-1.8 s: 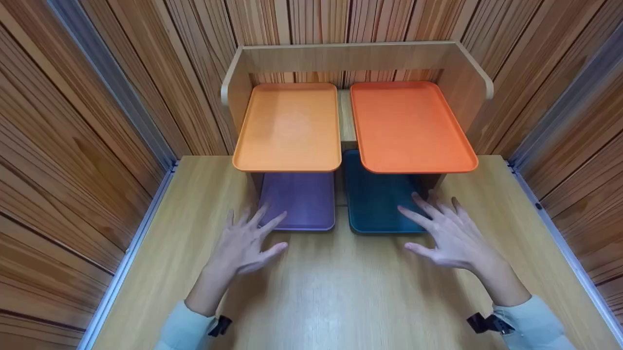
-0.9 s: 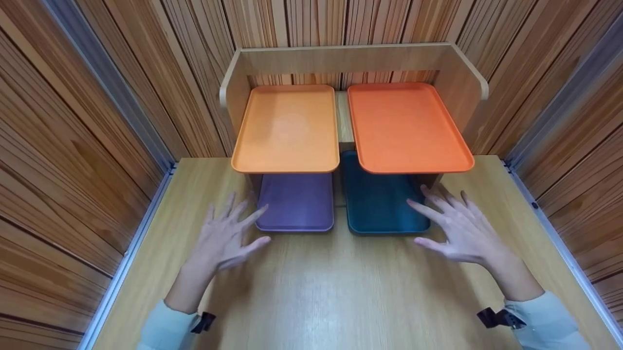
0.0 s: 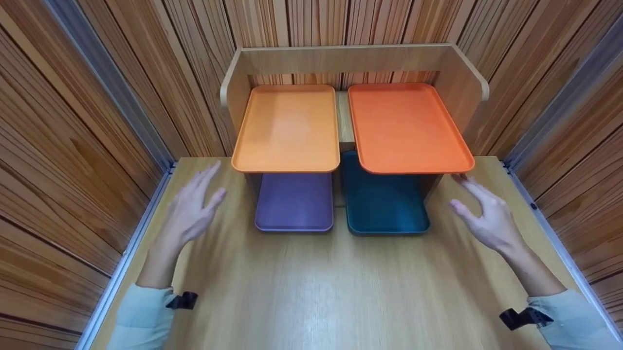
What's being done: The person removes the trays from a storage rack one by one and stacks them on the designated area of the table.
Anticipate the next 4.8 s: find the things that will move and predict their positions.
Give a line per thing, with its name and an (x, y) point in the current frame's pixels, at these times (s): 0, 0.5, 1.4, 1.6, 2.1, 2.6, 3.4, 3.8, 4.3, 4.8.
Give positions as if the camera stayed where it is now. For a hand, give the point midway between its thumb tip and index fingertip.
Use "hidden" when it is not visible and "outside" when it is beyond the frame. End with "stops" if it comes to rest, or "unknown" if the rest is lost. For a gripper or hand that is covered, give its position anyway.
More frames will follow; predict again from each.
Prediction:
red-orange plastic tray: (406, 125) (406, 125) (406, 125) (406, 125) (406, 126) (406, 126) (410, 133) (413, 137) (417, 140) (418, 142)
left hand: (226, 176) (214, 133) (227, 99) (231, 99) (236, 102) stops
right hand: (457, 189) (487, 155) (490, 148) (480, 151) (466, 153) (466, 153) (470, 160) (478, 162) (487, 160) (491, 157)

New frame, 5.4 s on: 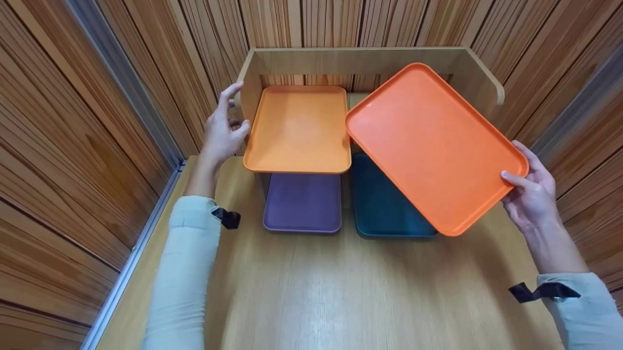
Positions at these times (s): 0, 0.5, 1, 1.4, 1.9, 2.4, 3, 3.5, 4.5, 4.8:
red-orange plastic tray: (433, 148) (443, 152) (445, 159) (443, 170) (439, 187) (430, 204) (414, 222) (403, 230) (377, 246) (371, 254)
right hand: (511, 157) (525, 155) (525, 157) (525, 166) (517, 175) (504, 185) (482, 193) (463, 196) (429, 208) (420, 216)

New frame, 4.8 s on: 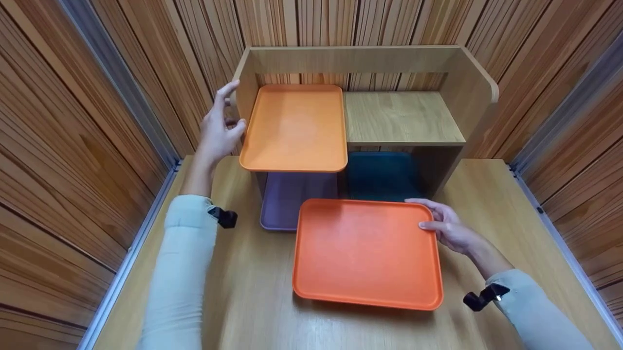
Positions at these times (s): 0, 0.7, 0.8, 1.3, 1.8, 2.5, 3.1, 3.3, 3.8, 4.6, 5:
red-orange plastic tray: (367, 252) (356, 270) (355, 271) (353, 278) (351, 282) stops
right hand: (416, 214) (401, 229) (400, 231) (396, 237) (394, 242) (392, 248) (397, 249) (399, 249) (397, 250) (403, 232) (397, 228)

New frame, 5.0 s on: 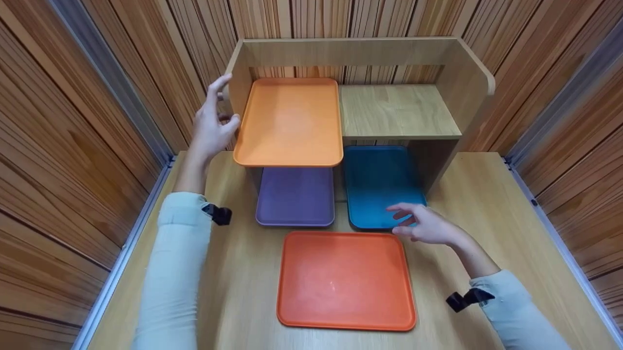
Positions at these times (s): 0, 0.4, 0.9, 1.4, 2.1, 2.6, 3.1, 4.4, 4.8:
light orange plastic tray: (291, 121) (291, 121) (291, 121) (291, 121) (291, 121) (291, 121) (291, 120) (303, 124) (315, 126)
right hand: (393, 222) (393, 200) (393, 177) (376, 160) (359, 148) (345, 149) (337, 148) (350, 151) (366, 150)

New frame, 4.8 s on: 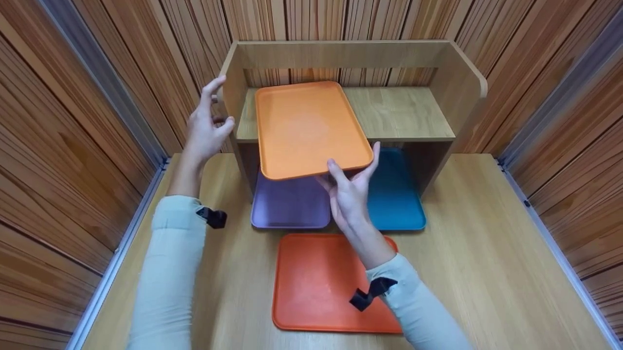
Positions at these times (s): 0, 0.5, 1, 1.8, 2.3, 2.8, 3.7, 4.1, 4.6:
light orange plastic tray: (310, 128) (318, 130) (328, 130) (342, 134) (351, 138) (358, 140) (368, 144) (370, 144) (370, 151)
right hand: (361, 152) (377, 155) (396, 153) (409, 156) (421, 157) (432, 155) (442, 151) (446, 147) (447, 148)

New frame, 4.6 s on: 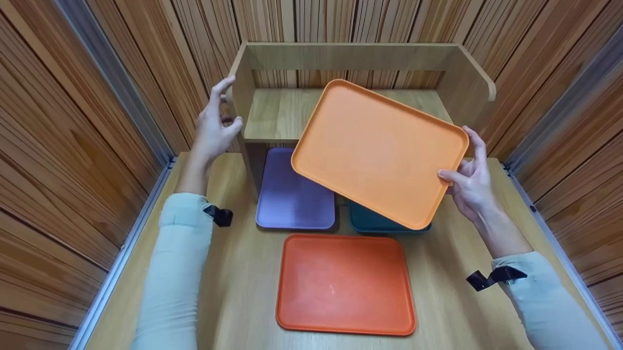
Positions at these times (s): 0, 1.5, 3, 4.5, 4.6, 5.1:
light orange plastic tray: (378, 153) (368, 202) (356, 254) (350, 278) stops
right hand: (455, 151) (440, 183) (417, 224) (401, 248) stops

